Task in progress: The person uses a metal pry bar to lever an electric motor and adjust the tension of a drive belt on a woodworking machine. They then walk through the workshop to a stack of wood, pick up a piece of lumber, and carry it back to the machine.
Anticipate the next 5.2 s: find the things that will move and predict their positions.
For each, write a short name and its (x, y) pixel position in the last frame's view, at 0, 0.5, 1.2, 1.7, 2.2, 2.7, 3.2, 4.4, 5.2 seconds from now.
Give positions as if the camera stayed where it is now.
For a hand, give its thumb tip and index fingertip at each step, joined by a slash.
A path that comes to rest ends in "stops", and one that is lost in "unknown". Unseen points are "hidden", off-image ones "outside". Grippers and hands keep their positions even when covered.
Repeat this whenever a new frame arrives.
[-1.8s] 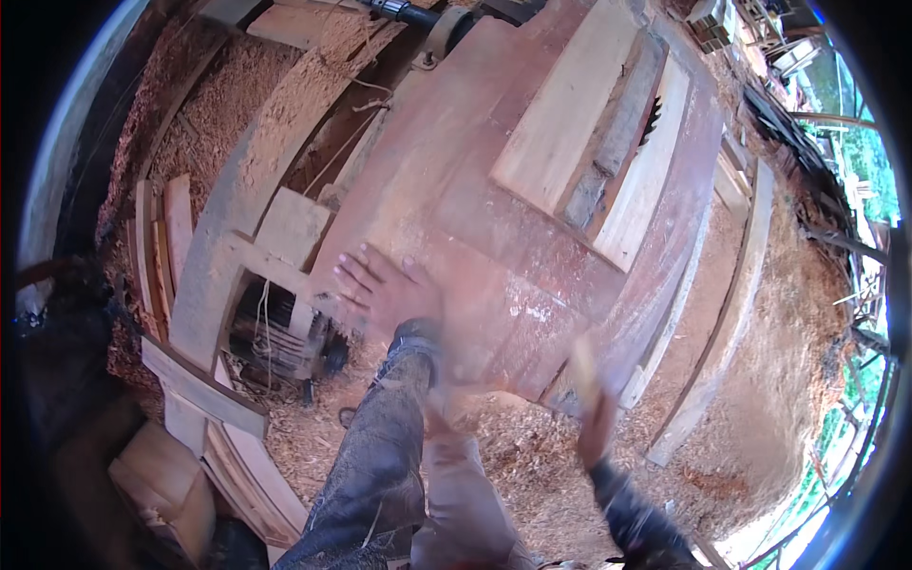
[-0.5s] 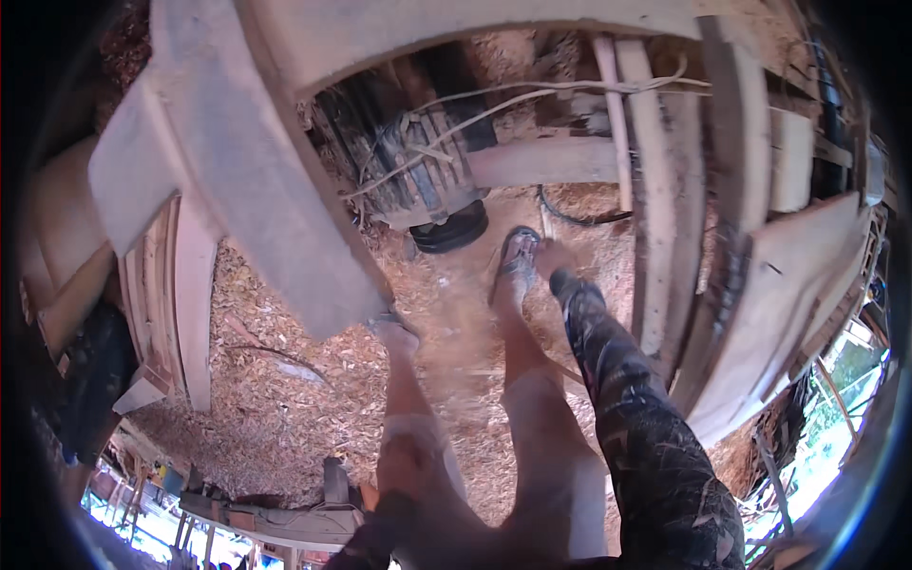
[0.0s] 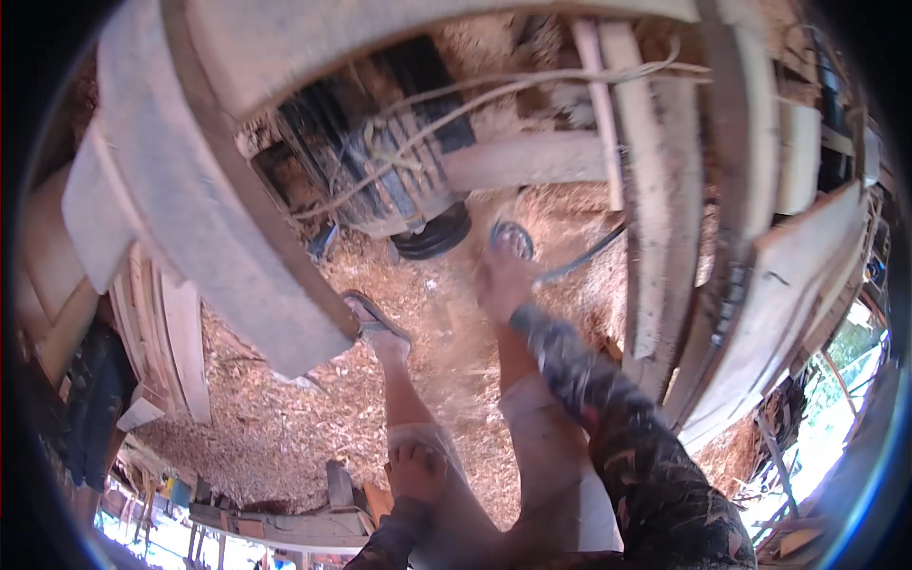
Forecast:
black rubber drive belt: (567, 266) (575, 332) (476, 346) (465, 381) (434, 299) (630, 283) (745, 202) (773, 163) (762, 172)
left hand: (438, 462)/(425, 454) (437, 441)/(422, 412) (425, 378)/(427, 392) (453, 402)/(450, 371) (534, 371)/(516, 371) (567, 329)/(558, 318) (551, 311)/(541, 300) (562, 274)/(547, 264) (547, 259)/(538, 251)
right hand: (477, 276)/(477, 266) (453, 419)/(454, 399) (548, 428)/(552, 401) (525, 369)/(525, 353) (583, 420)/(579, 389) (804, 182)/(795, 169) (797, 217)/(790, 205) (803, 171)/(798, 164) (798, 178)/(796, 165)

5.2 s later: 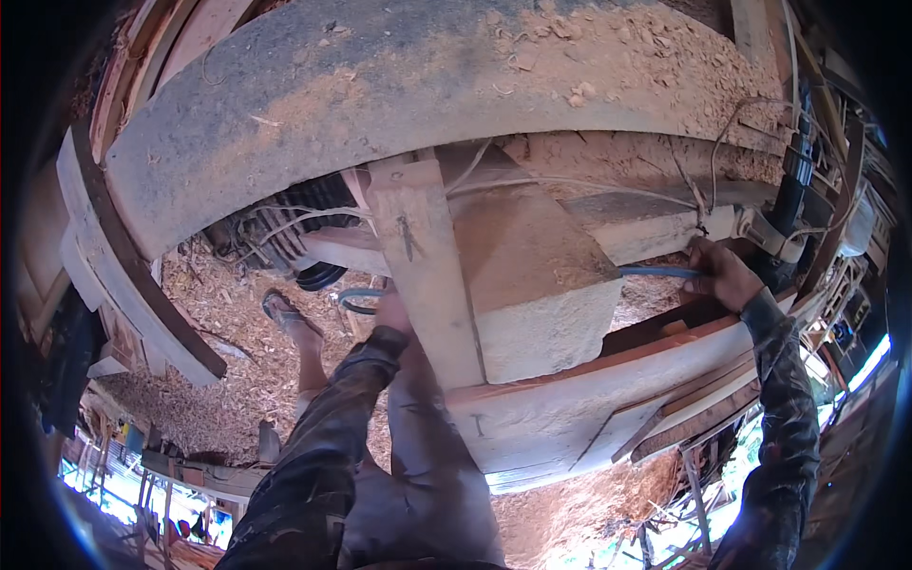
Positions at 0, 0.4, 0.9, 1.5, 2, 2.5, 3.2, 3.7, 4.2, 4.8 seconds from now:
black rubber drive belt: (638, 271) (645, 261) (643, 279) (692, 254) (628, 275) (628, 286) (622, 290) (632, 283) (621, 289) (364, 338)
left hand: (409, 306)/(407, 295) (353, 323)/(351, 311) (407, 314)/(408, 301) (365, 314)/(363, 303) (358, 323)/(361, 314) (365, 355)/(360, 352) (334, 352)/(331, 337) (345, 352)/(344, 352) (316, 379)/(309, 386) (300, 371)/(298, 357)
right hand: (689, 285)/(694, 269) (694, 272)/(693, 261) (778, 270)/(781, 276) (787, 258)/(784, 265) (781, 283)/(776, 281) (780, 274)/(778, 272) (778, 276)/(775, 280) (775, 283)/(772, 281) (776, 258)/(775, 257) (789, 263)/(800, 260)

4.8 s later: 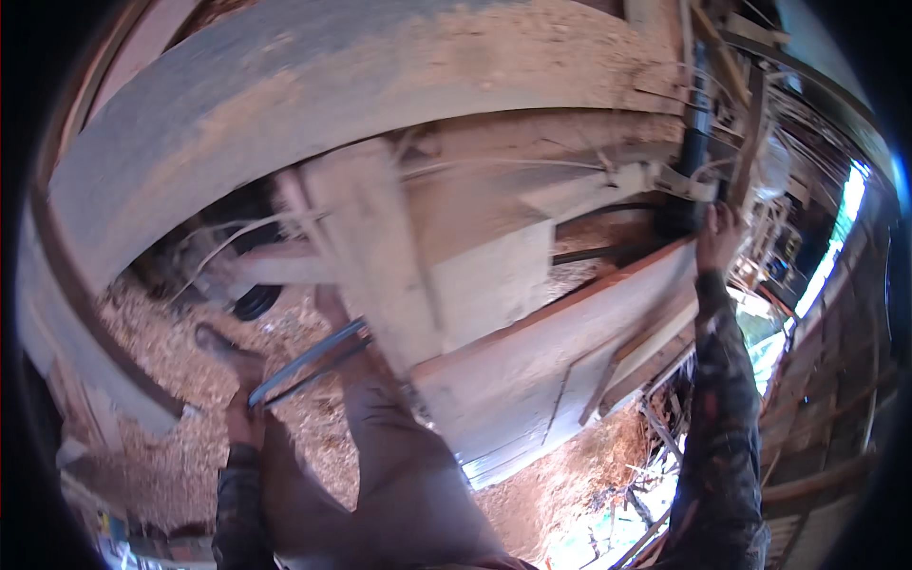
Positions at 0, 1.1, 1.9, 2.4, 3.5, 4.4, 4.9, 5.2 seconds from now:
black rubber drive belt: (316, 353) (373, 287) (367, 292) (372, 288) (332, 299) (338, 292) (331, 301) (327, 302)
left hand: (259, 398)/(254, 384) (248, 318)/(243, 315) (254, 315)/(253, 312) (257, 298)/(244, 298) (234, 308)/(216, 311) (235, 314)/(231, 318) (239, 314)/(238, 317) (251, 319)/(239, 320)
right hand: (713, 210)/(723, 206) (290, 310)/(315, 299) (279, 306)/(306, 300) (276, 307)/(293, 306) (314, 349)/(324, 321) (366, 469)/(368, 454) (377, 465)/(380, 452) (372, 465)/(375, 451)

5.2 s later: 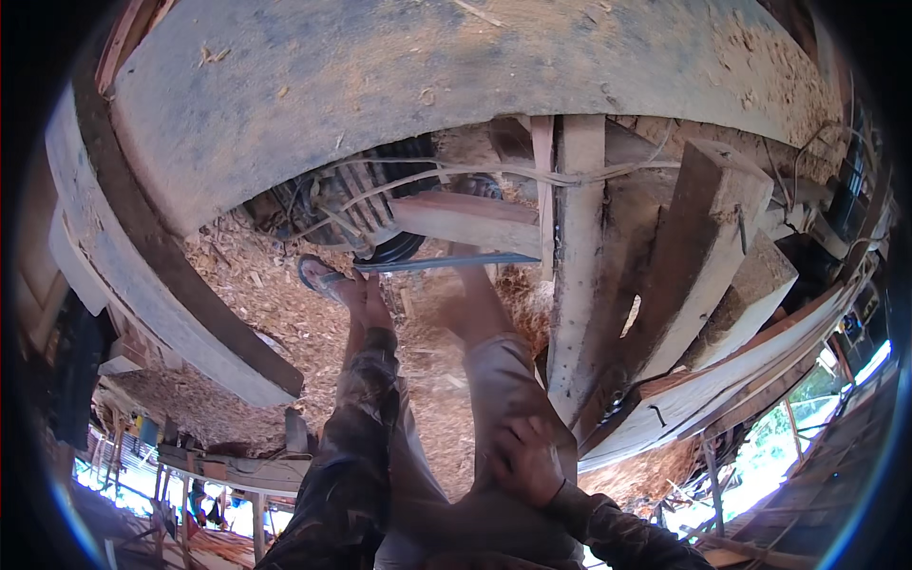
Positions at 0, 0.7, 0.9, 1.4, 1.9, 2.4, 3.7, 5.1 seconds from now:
black rubber drive belt: (456, 261) (473, 244) (484, 249) (466, 255) (446, 252) (422, 256) (508, 263) (444, 275)
left hand: (364, 269)/(347, 267) (403, 255)/(355, 261) (405, 254)/(356, 257) (389, 255)/(367, 239) (368, 252)/(361, 248) (357, 249)/(353, 245) (344, 242)/(354, 245) (365, 246)/(364, 251)
right hand: (495, 454)/(501, 440) (487, 450)/(489, 436) (484, 430)/(484, 411) (479, 263)/(493, 248) (441, 262)/(462, 257) (431, 262)/(443, 256) (414, 263)/(430, 261) (436, 280)/(478, 281)

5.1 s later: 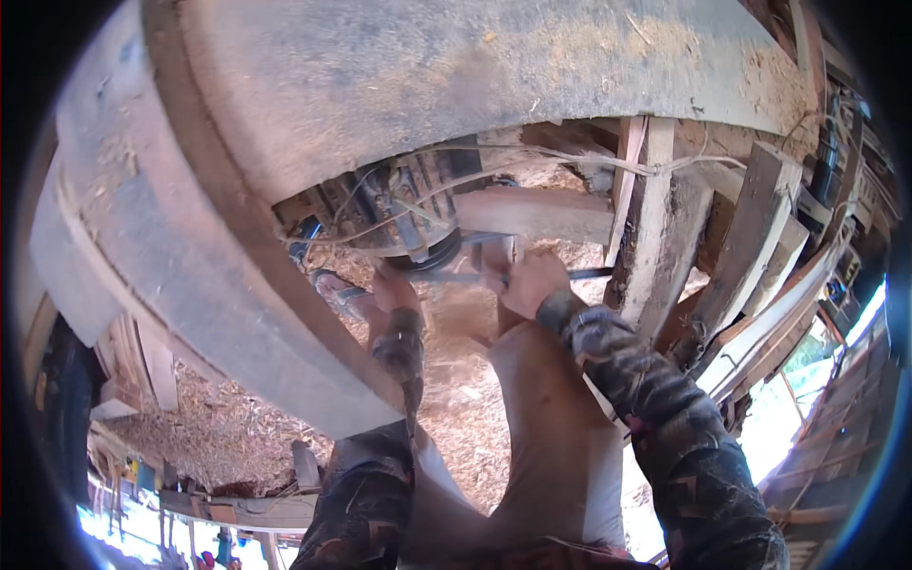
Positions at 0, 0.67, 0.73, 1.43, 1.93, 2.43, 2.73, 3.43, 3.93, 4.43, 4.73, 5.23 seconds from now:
black rubber drive belt: (477, 278) (537, 279) (539, 278) (553, 257) (539, 263) (484, 265) (484, 265) (549, 280) (480, 293) (462, 292) (461, 282) (464, 273)
left hand: (385, 259)/(381, 265) (413, 287)/(421, 290) (397, 287)/(406, 293) (380, 272)/(392, 273) (408, 272)/(379, 274) (403, 274)/(370, 267) (394, 263)/(382, 257) (432, 293)/(428, 279) (381, 277)/(386, 279) (368, 269)/(377, 267) (377, 288)/(385, 280) (381, 296)/(378, 289)
right hand: (482, 281)/(517, 279) (452, 314)/(470, 301) (452, 309)/(474, 296) (462, 267)/(486, 263) (447, 271)/(474, 271) (472, 264)/(509, 263) (483, 268)/(516, 264) (439, 316)/(453, 311) (517, 297)/(529, 289) (490, 296)/(504, 275) (484, 286)/(496, 275) (476, 284)/(493, 279)

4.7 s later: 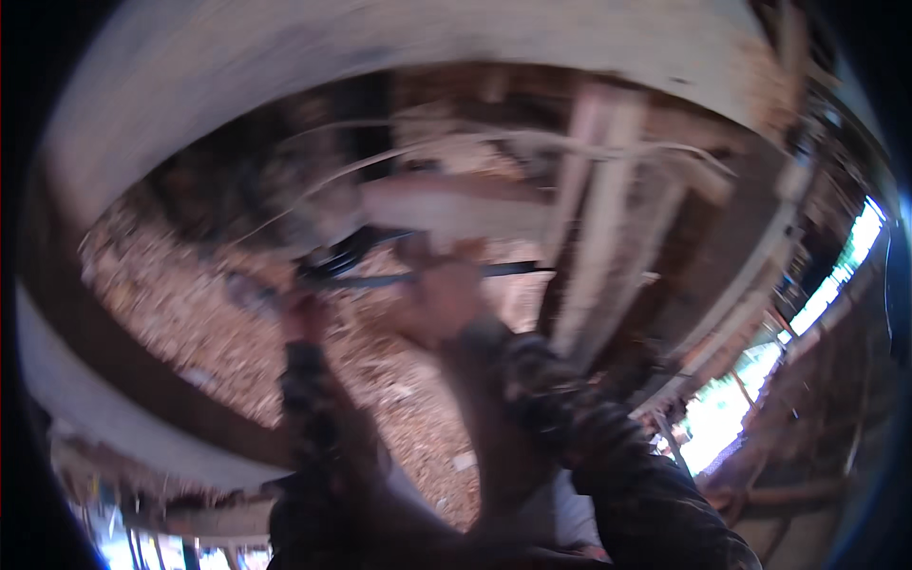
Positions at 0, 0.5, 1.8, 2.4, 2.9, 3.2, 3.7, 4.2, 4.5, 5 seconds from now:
black rubber drive belt: (392, 279) (398, 270) (403, 336) (456, 324) (447, 323) (465, 320) (457, 320) (473, 325) (472, 327) (465, 327)
left hand: (306, 283)/(315, 274) (311, 291)/(309, 284) (307, 327)/(311, 322) (325, 321)/(333, 318) (348, 307)/(351, 309) (382, 305)/(381, 306) (352, 310)/(356, 314) (400, 305)/(400, 298) (398, 307)/(399, 301) (389, 307)/(390, 303)
right hand: (414, 286)/(429, 274) (408, 282)/(427, 277) (756, 379)/(745, 388) (752, 277)/(755, 269) (751, 273)/(754, 266) (754, 272)/(757, 265) (753, 268)/(757, 263) (752, 258)/(756, 254) (755, 266)/(759, 263) (753, 267)/(757, 265)

